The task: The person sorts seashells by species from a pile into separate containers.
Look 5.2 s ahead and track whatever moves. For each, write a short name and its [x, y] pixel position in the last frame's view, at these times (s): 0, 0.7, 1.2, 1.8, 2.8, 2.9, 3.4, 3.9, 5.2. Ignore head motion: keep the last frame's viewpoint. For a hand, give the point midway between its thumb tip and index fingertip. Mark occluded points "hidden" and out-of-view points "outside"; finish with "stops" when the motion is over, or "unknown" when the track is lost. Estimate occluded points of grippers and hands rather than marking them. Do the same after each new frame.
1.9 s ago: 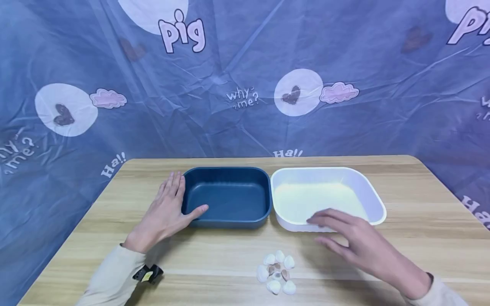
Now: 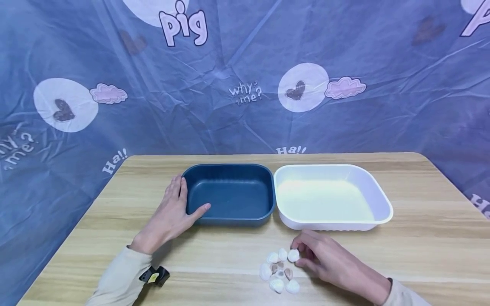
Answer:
white seashell: [293, 255] [275, 238] [244, 204] [229, 200] stops
right hand: [300, 261] [283, 243] [250, 207] [234, 202] [233, 205] [232, 204] [262, 193] [284, 233] [290, 260]

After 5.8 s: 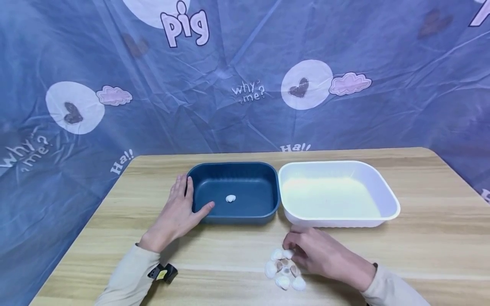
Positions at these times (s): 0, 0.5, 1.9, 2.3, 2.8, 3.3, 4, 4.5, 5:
white seashell: [288, 253] [287, 253] [263, 215] [245, 199] [238, 201] stops
right hand: [295, 258] [296, 256] [270, 219] [251, 201] [248, 205] [248, 205] [248, 204] [268, 206] [290, 234]

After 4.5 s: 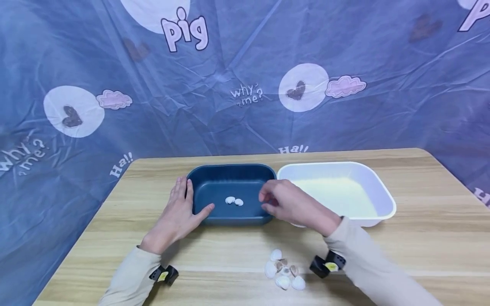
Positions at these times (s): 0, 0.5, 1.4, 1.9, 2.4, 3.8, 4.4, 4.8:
white seashell: [276, 255] [276, 255] [275, 255] [275, 256] [275, 254] [233, 208] [222, 205] [222, 206]
right hand: [267, 206] [289, 233] [284, 255] [281, 259] [282, 259] [238, 209] [227, 206] [227, 208]

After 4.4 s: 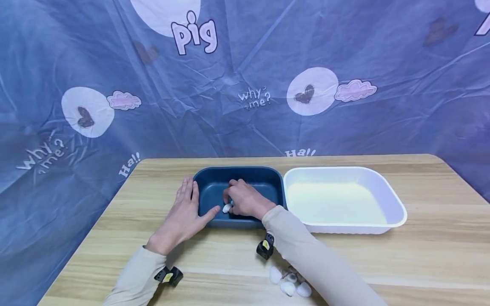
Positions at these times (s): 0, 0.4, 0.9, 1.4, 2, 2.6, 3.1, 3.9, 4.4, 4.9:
white seashell: [304, 290] [304, 290] [304, 290] [304, 290] [304, 290] [302, 292] [300, 294] [303, 295] [297, 283] [268, 240]
right hand: [232, 209] [232, 211] [252, 201] [292, 252] [302, 294] [307, 300] [307, 305] [310, 301] [304, 290] [273, 243]

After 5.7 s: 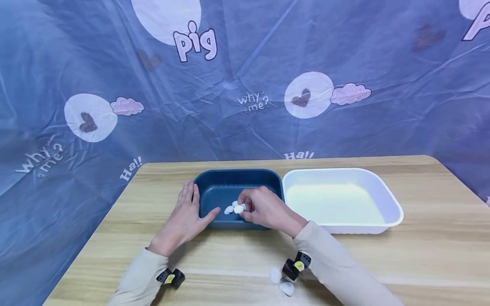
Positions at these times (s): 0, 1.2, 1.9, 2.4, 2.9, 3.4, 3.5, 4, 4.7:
right hand: [243, 211] [241, 214] [245, 201] [269, 223] [278, 262] [289, 298] stops

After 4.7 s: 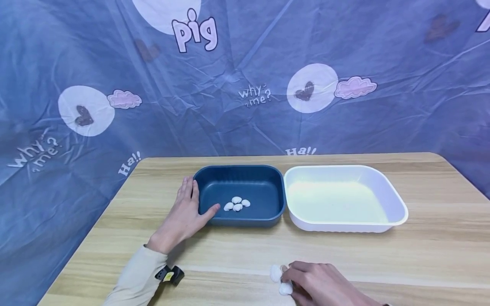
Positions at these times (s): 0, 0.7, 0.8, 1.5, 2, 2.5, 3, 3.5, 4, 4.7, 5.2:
white seashell: [286, 289] [287, 291] [287, 291] [285, 279] [272, 252] [258, 218] [250, 208] [245, 211] stops
right hand: [292, 293] [294, 299] [294, 299] [291, 287] [279, 256] [265, 220] [256, 209] [253, 215] [254, 217] [255, 213] [277, 221]

